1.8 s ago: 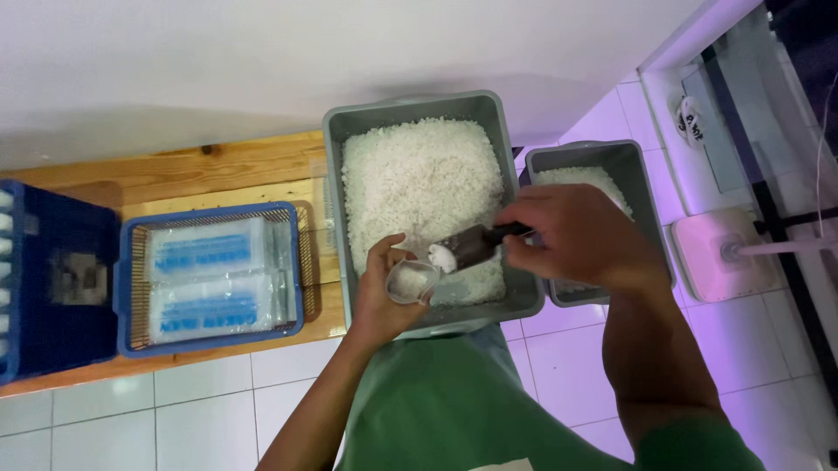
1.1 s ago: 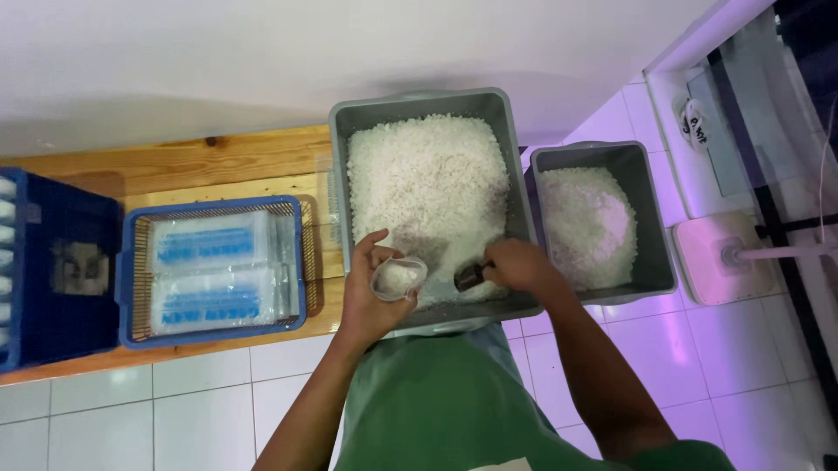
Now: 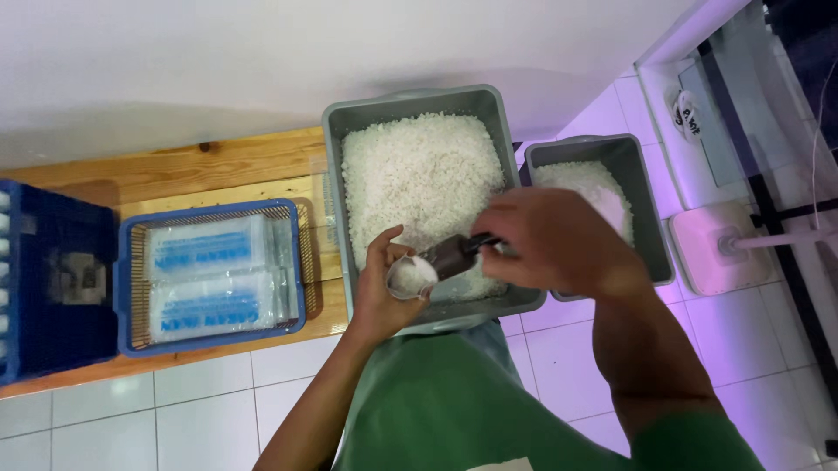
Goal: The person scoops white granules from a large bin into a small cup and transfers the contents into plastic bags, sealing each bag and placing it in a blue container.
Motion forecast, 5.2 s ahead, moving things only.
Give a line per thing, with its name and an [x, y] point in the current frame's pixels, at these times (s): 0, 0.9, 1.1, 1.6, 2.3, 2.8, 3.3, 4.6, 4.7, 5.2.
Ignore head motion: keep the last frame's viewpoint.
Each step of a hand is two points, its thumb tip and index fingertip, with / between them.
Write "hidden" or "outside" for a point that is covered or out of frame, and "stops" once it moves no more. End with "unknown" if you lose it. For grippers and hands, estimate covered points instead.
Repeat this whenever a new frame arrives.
black scoop: [457, 254] [427, 281] [433, 281] [481, 242] [461, 235] [423, 292] [482, 252] [487, 224] [489, 223] [498, 220]
clear zip bag with blue print: [411, 276] [394, 278] [395, 279] [407, 279] [401, 278] [393, 278] [402, 278] [402, 273] [406, 273] [431, 247]
left hand: [427, 291]/[396, 230] [412, 288]/[376, 229] [411, 290]/[375, 231] [421, 294]/[390, 230] [414, 293]/[380, 232] [409, 288]/[372, 231] [414, 290]/[381, 232] [418, 286]/[381, 225] [421, 284]/[384, 224] [460, 268]/[392, 200]
right hand: [479, 251]/[491, 248] [428, 278]/[440, 286] [440, 278]/[441, 272] [516, 238]/[515, 224] [490, 237]/[496, 223] [421, 287]/[435, 291] [511, 245]/[506, 234] [500, 214]/[500, 211] [483, 206]/[488, 207] [427, 297]/[423, 268]

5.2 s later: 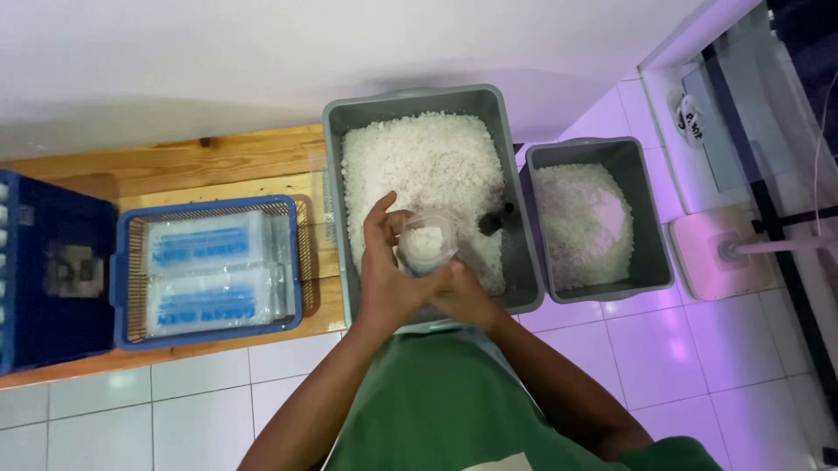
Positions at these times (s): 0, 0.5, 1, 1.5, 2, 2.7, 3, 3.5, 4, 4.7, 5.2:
clear zip bag with blue print: [426, 245] [428, 246] [418, 250] [414, 242] [420, 258] [425, 266] [422, 263] [423, 269] [422, 272] [433, 276] [445, 276]
left hand: [452, 266]/[386, 196] [431, 256]/[422, 227] [428, 273]/[409, 222] [426, 251]/[409, 221] [432, 255]/[418, 232] [436, 257]/[427, 239] [430, 254]/[420, 234] [432, 236]/[423, 224] [412, 207]/[411, 221] [437, 218]/[428, 224] [447, 218]/[435, 225]
right hand: [422, 295]/[419, 267] [424, 307]/[411, 253] [420, 295]/[412, 273] [415, 298]/[409, 281] [416, 283]/[411, 279] [431, 278]/[416, 276] [419, 275]/[408, 276] [420, 272]/[408, 277] [416, 274]/[409, 285] [428, 273]/[420, 285] [440, 275]/[431, 286]

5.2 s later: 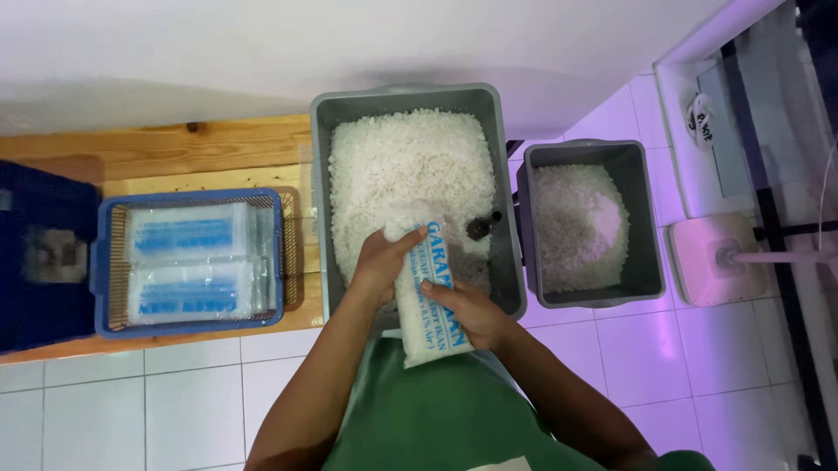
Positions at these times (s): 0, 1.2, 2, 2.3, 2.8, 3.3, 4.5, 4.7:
clear zip bag with blue print: [427, 285] [432, 260] [421, 260] [407, 267] [405, 260] [386, 271] [183, 268] [142, 279]
left hand: [432, 227]/[420, 231] [446, 294]/[421, 222] [436, 279]/[428, 248] [428, 281]/[420, 249] [419, 275]/[407, 247] [398, 292]/[385, 260] [205, 335]/[191, 276] [182, 329]/[170, 283]
right hand: [422, 284]/[412, 294] [425, 293]/[424, 251] [441, 246]/[414, 229] [405, 255]/[412, 249] [458, 220]/[470, 227] [432, 248]/[411, 231] [187, 339]/[190, 328] [155, 354]/[146, 323]

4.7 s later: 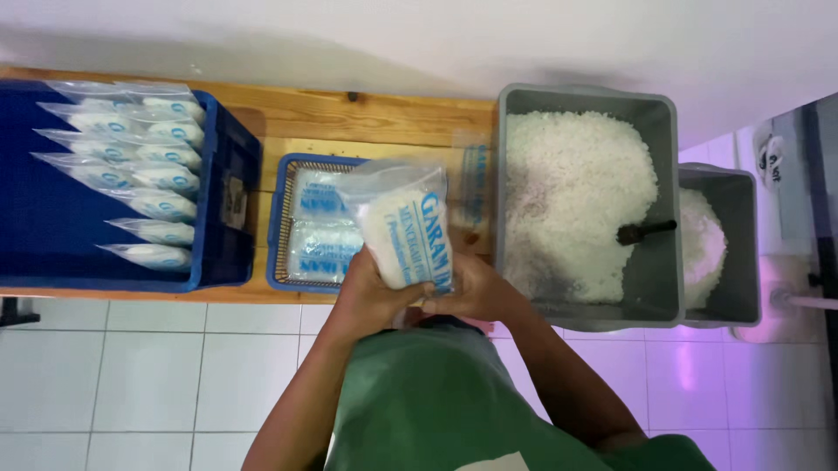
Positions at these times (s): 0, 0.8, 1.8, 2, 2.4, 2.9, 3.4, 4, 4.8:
clear zip bag with blue print: [406, 235] [273, 257] [191, 251] [108, 245] outside outside [74, 214] [103, 206] [87, 197]
left hand: [434, 288]/[419, 244] [249, 288]/[251, 268] [190, 290]/[193, 260] [95, 280]/[92, 241] outside outside [51, 199]/[49, 196] [77, 185]/[70, 181] [72, 185]/[44, 156]
right hand: [416, 307]/[412, 277] [232, 297]/[250, 230] [138, 285]/[151, 241] [63, 273]/[79, 243] outside outside [68, 198]/[78, 196] [110, 186]/[116, 182] [138, 204]/[141, 189]

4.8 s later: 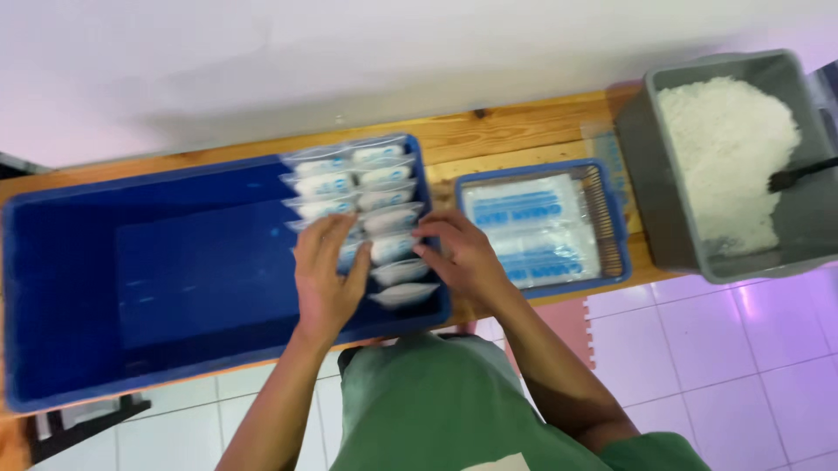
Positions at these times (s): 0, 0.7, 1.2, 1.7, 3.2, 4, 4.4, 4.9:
black scoop: [796, 175] [796, 175] [796, 175] [796, 175] [796, 175] [775, 184] [759, 201] [774, 209]
clear zip bag with blue print: [537, 256] [537, 256] [525, 259] [550, 258] [670, 244] [755, 225] [743, 235] [726, 239]
left hand: [367, 243]/[354, 219] [541, 259]/[541, 245] [533, 293]/[536, 276] [592, 292]/[595, 261] [768, 280]/[795, 205] outside outside/[818, 183] outside/[802, 194]
right hand: [415, 247]/[416, 233] [560, 250]/[582, 228] [581, 245]/[593, 222] [609, 235]/[621, 216] [780, 256]/[783, 220] [802, 178]/[808, 184] [777, 202]/[781, 212] [805, 204]/[807, 211]

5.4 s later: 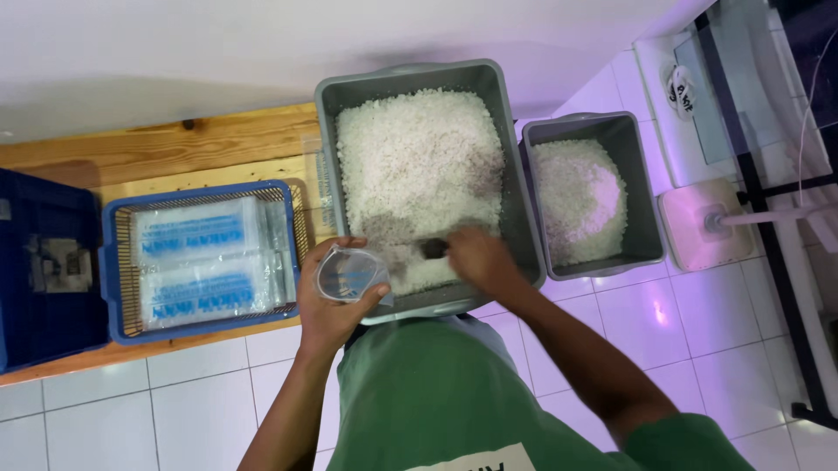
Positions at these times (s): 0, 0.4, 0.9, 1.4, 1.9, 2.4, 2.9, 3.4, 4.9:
black scoop: [437, 247] [455, 261] [467, 257] [456, 258] [500, 211] [432, 247] [482, 258] [456, 260] [436, 271]
clear zip bag with blue print: [352, 275] [350, 275] [351, 283] [368, 276] [419, 261] [403, 254] [372, 262] [368, 268] [378, 266]
left hand: [390, 287]/[344, 239] [389, 287]/[331, 235] [394, 305]/[351, 254] [417, 288]/[372, 247] [444, 276]/[416, 235] [432, 262]/[407, 223] [408, 276]/[367, 236] [412, 282]/[368, 240] [409, 280]/[378, 239]
right hand: [452, 252]/[453, 246] [460, 260]/[469, 266] [487, 259]/[491, 256] [471, 249]/[480, 256] [539, 213]/[535, 198] [465, 248]/[472, 252] [500, 256]/[503, 254] [476, 253]/[471, 248] [452, 273]/[455, 264]

